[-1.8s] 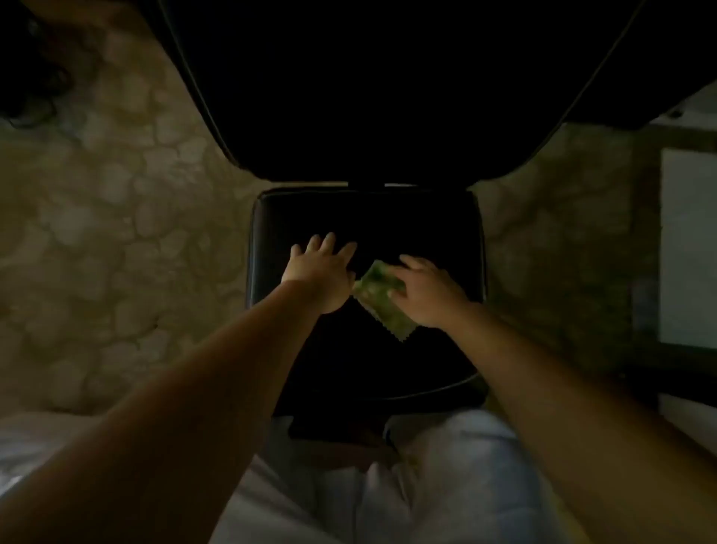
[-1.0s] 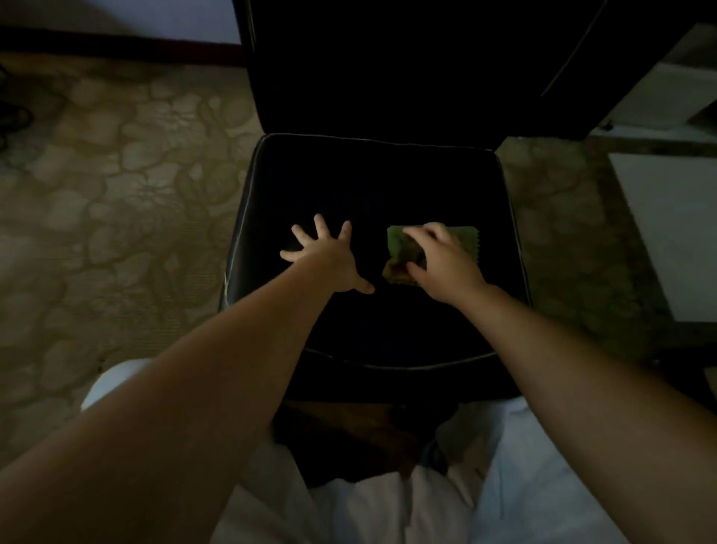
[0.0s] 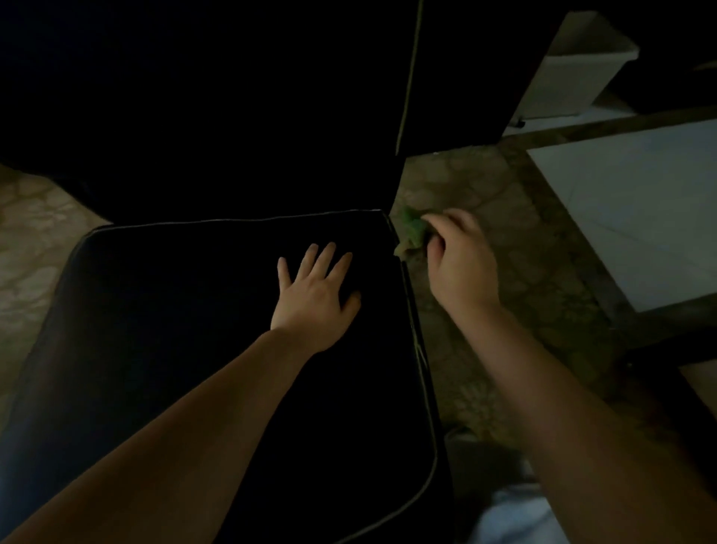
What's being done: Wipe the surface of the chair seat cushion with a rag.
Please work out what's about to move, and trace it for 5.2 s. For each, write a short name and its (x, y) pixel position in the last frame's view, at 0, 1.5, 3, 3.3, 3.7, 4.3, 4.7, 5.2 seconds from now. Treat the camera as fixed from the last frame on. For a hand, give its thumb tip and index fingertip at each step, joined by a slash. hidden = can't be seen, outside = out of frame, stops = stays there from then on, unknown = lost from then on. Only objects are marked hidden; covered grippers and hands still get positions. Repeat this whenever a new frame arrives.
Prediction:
green rag: (412, 232) (368, 236) (367, 239) (370, 246) (367, 240) (368, 240) (367, 239) (372, 245)
left hand: (358, 290)/(347, 247) (380, 309)/(351, 250) (381, 314)/(339, 257) (381, 312)/(342, 257) (383, 328)/(347, 270) (381, 331)/(344, 270) (380, 335)/(345, 274) (379, 335)/(345, 276)
right hand: (435, 236)/(426, 214) (370, 246)/(374, 222) (348, 256)/(373, 224) (350, 260)/(376, 228) (351, 253)/(373, 222) (370, 254)/(372, 224) (368, 249)/(372, 219) (371, 263)/(369, 232)

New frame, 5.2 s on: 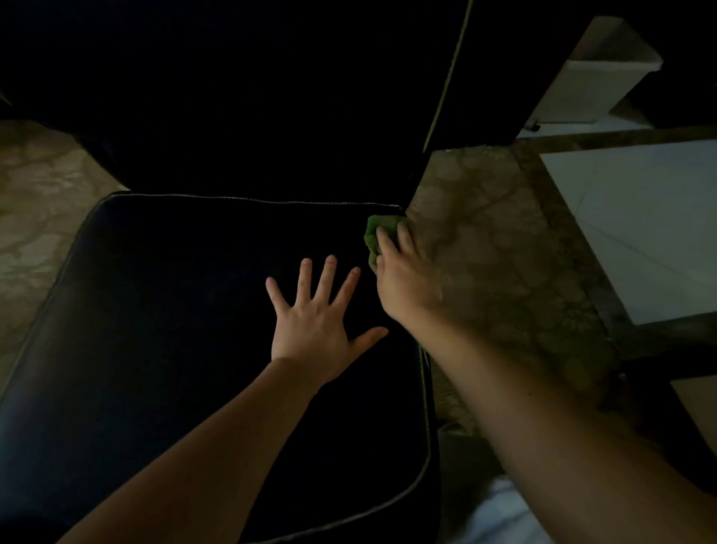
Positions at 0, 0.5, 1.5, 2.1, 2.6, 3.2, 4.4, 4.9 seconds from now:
green rag: (383, 236) (386, 241) (389, 256) (390, 254) (388, 251) (383, 231) (392, 246) (393, 252)
left hand: (384, 325)/(355, 263) (384, 326)/(356, 264) (383, 326)/(356, 264) (384, 327)/(358, 265) (386, 326)/(356, 264) (388, 321)/(357, 259) (382, 342)/(352, 274) (379, 347)/(352, 281)
right hand: (381, 253)/(381, 222) (381, 262)/(386, 228) (381, 277)/(389, 241) (382, 270)/(393, 237) (380, 269)/(389, 235) (380, 245)/(388, 214) (392, 262)/(397, 232) (396, 272)/(395, 235)

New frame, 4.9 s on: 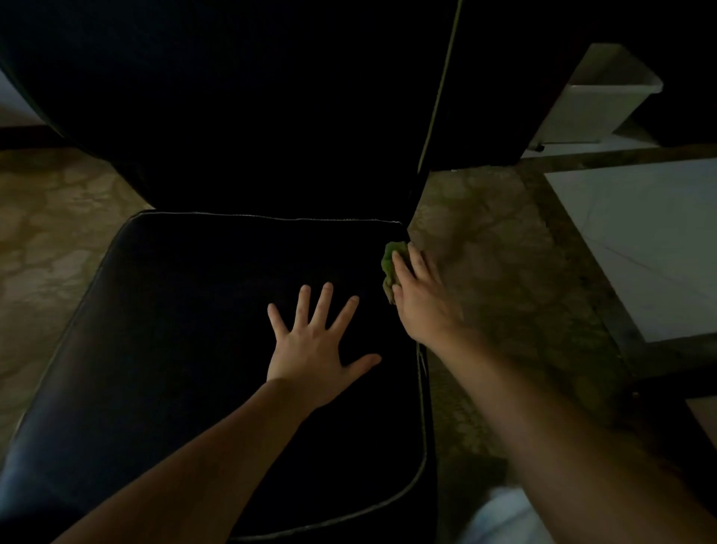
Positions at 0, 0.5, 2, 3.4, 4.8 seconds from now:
green rag: (393, 265) (391, 264) (390, 272) (383, 265) (384, 283)
right hand: (396, 283)/(396, 248) (391, 277)/(391, 251) (385, 286)/(387, 254) (375, 281)/(381, 249) (378, 300)/(383, 265)

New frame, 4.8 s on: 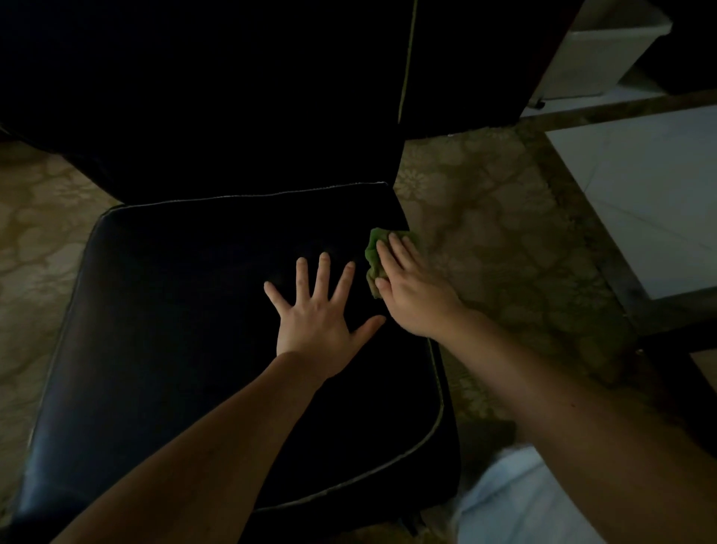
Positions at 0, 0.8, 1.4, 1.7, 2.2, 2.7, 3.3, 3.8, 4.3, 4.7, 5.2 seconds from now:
green rag: (383, 256) (381, 248) (386, 253) (391, 280) (389, 275) (385, 267) (389, 268) (388, 263) (389, 273) (391, 282) (392, 282)
left hand: (381, 313)/(350, 259) (381, 315)/(349, 260) (380, 329)/(355, 270) (375, 336)/(356, 278) (375, 333)/(356, 277) (376, 330)/(357, 277) (375, 332)/(356, 276) (377, 326)/(355, 273) (376, 326)/(356, 273) (377, 325)/(355, 272) (378, 320)/(353, 270)
right hand: (378, 274)/(381, 237) (376, 263)/(385, 229) (383, 268)/(394, 237) (389, 298)/(397, 262) (387, 295)/(393, 259) (383, 287)/(392, 250) (385, 287)/(395, 251) (385, 280)/(392, 246) (385, 292)/(394, 254) (388, 303)/(398, 264) (389, 308)/(400, 267)

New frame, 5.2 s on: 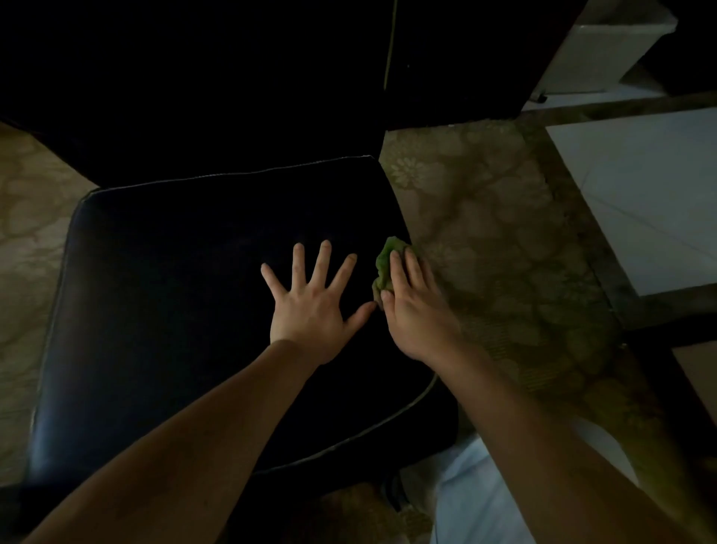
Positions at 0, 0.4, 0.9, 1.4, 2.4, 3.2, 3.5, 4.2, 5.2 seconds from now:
green rag: (388, 264) (386, 255) (388, 254) (391, 261) (393, 263) (398, 278) (394, 266) (396, 266) (400, 264)
left hand: (372, 299)/(349, 250) (373, 295)/(349, 246) (373, 294)/(348, 245) (374, 299)/(350, 248) (361, 350)/(356, 282) (358, 354)/(357, 289) (361, 351)/(358, 286) (364, 345)/(357, 280) (365, 334)/(359, 279)
right hand: (384, 288)/(395, 249) (384, 273)/(392, 237) (385, 271)/(395, 236) (387, 279)/(397, 244) (394, 280)/(398, 247) (395, 299)/(404, 263) (394, 282)/(402, 250) (397, 283)/(405, 250) (401, 277)/(407, 247)

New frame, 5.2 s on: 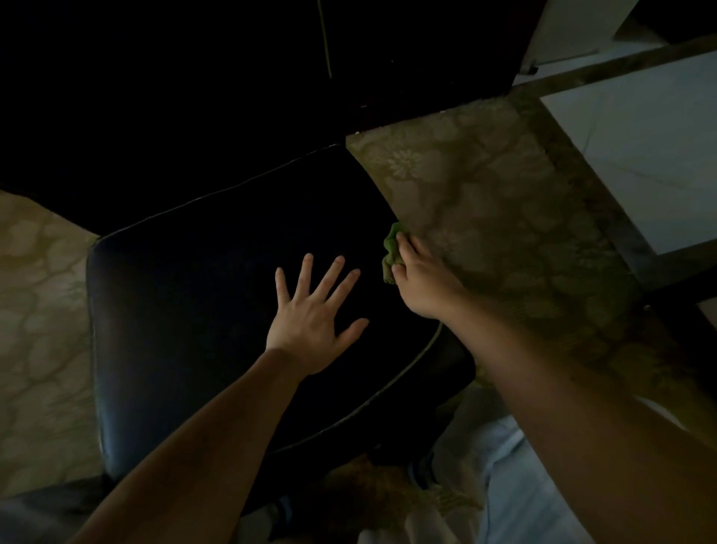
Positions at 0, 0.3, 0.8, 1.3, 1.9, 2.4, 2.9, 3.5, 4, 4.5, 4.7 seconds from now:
green rag: (393, 249) (400, 260) (390, 248) (382, 248) (380, 250) (381, 249) (386, 255) (387, 258) (397, 268) (400, 263) (400, 263)
black leather chair: (247, 258) (247, 258) (247, 258) (247, 258) (247, 258) (247, 258) (247, 258) (247, 258) (232, 260) (225, 266) (225, 267)
left hand: (366, 317)/(355, 267) (364, 317)/(362, 270) (365, 318)/(361, 269) (368, 319)/(362, 269) (368, 318)/(362, 268) (369, 313)/(361, 266) (371, 311)/(362, 265) (372, 310)/(361, 264) (370, 307)/(361, 261) (374, 298)/(360, 254) (374, 299)/(360, 254)
right hand: (395, 261)/(398, 232) (402, 274)/(403, 243) (393, 266)/(394, 233) (381, 266)/(383, 233) (380, 267)/(381, 235) (379, 268)/(384, 234) (387, 271)/(389, 237) (387, 275)/(389, 240) (397, 286)/(403, 249) (402, 281)/(407, 244) (400, 279)/(407, 243)

